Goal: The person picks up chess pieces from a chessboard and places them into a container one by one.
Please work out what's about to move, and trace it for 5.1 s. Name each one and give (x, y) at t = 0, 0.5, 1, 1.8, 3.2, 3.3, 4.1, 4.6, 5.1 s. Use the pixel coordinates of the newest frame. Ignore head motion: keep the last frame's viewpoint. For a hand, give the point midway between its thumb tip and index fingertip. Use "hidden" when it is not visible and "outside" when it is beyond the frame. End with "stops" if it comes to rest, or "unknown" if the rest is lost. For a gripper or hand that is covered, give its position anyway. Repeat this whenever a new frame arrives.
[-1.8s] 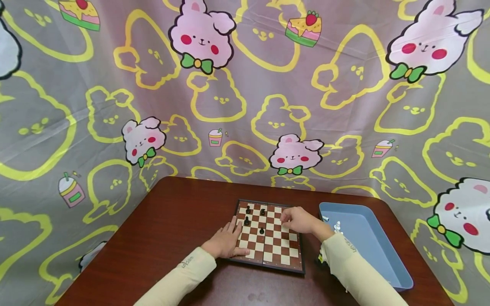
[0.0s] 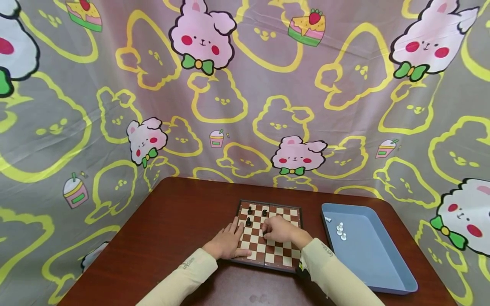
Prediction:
small black chess pawn: (265, 231) (274, 227) (290, 219) (315, 213) (348, 225) (349, 226) (344, 231) stops
right hand: (263, 237) (271, 229) (288, 223) (312, 217) (346, 228) (347, 228) (349, 228) (333, 220) (313, 217)

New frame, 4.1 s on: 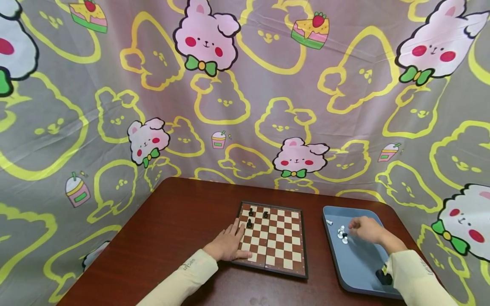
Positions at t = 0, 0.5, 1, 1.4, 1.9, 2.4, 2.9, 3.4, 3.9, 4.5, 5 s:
black chess rook: (266, 215) (266, 215) (266, 215) (266, 215) (266, 215) (266, 215) (266, 214) (267, 216) (274, 217) (292, 214) (303, 211)
right hand: (350, 232) (334, 224) (314, 220) (297, 219) (280, 217) (267, 216) (265, 217) (265, 220) (271, 220) (289, 218) (300, 215)

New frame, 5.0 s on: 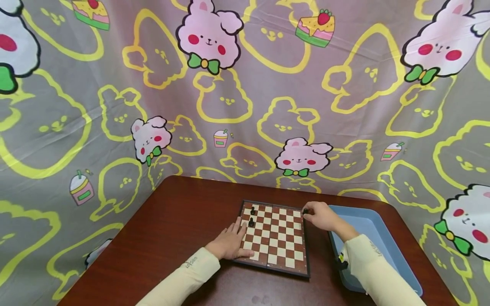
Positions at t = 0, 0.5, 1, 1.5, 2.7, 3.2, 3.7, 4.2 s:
black chess rook: (306, 211) (319, 211) (332, 214) (341, 219) (352, 228) (371, 246) stops
right hand: (303, 214) (316, 214) (328, 216) (337, 224) (349, 232) (352, 231) (345, 226) (328, 220)

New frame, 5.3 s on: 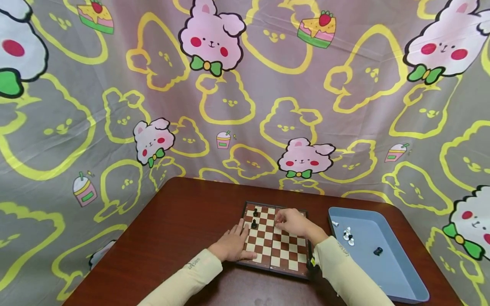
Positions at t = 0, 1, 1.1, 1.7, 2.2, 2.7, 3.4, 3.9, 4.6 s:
tall black chess piece: (254, 224) (254, 224) (254, 224) (255, 223) (257, 223) (269, 221) (297, 215) (315, 214) (338, 216)
right hand: (275, 224) (255, 224) (254, 225) (252, 225) (253, 227) (266, 225) (293, 218) (310, 218) (333, 221)

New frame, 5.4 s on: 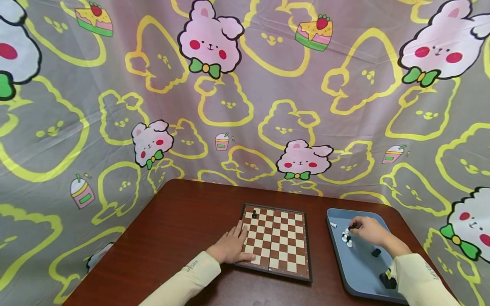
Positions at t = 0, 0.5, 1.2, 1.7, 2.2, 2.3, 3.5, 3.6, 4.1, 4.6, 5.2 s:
tall black chess piece: (354, 225) (357, 230) (388, 259) stops
right hand: (350, 231) (355, 234) (353, 232) (338, 227) (320, 221) (314, 220) (272, 216) (270, 216) (262, 217) (256, 215) (254, 215)

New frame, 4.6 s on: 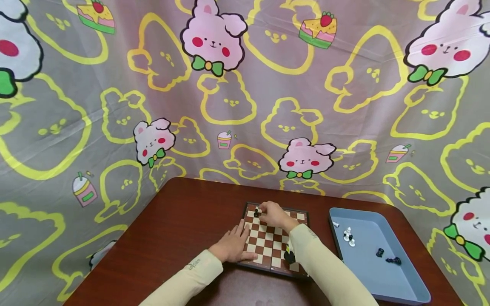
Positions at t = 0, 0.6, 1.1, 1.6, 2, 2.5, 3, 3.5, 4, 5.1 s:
medium black chess piece: (256, 212) (258, 212) (258, 211) (260, 211) (264, 212) (275, 212) (288, 209) (307, 209) (330, 213) (358, 226)
right hand: (258, 214) (256, 214) (255, 214) (257, 216) (260, 217) (271, 216) (285, 214) (304, 212) (326, 216) (356, 230)

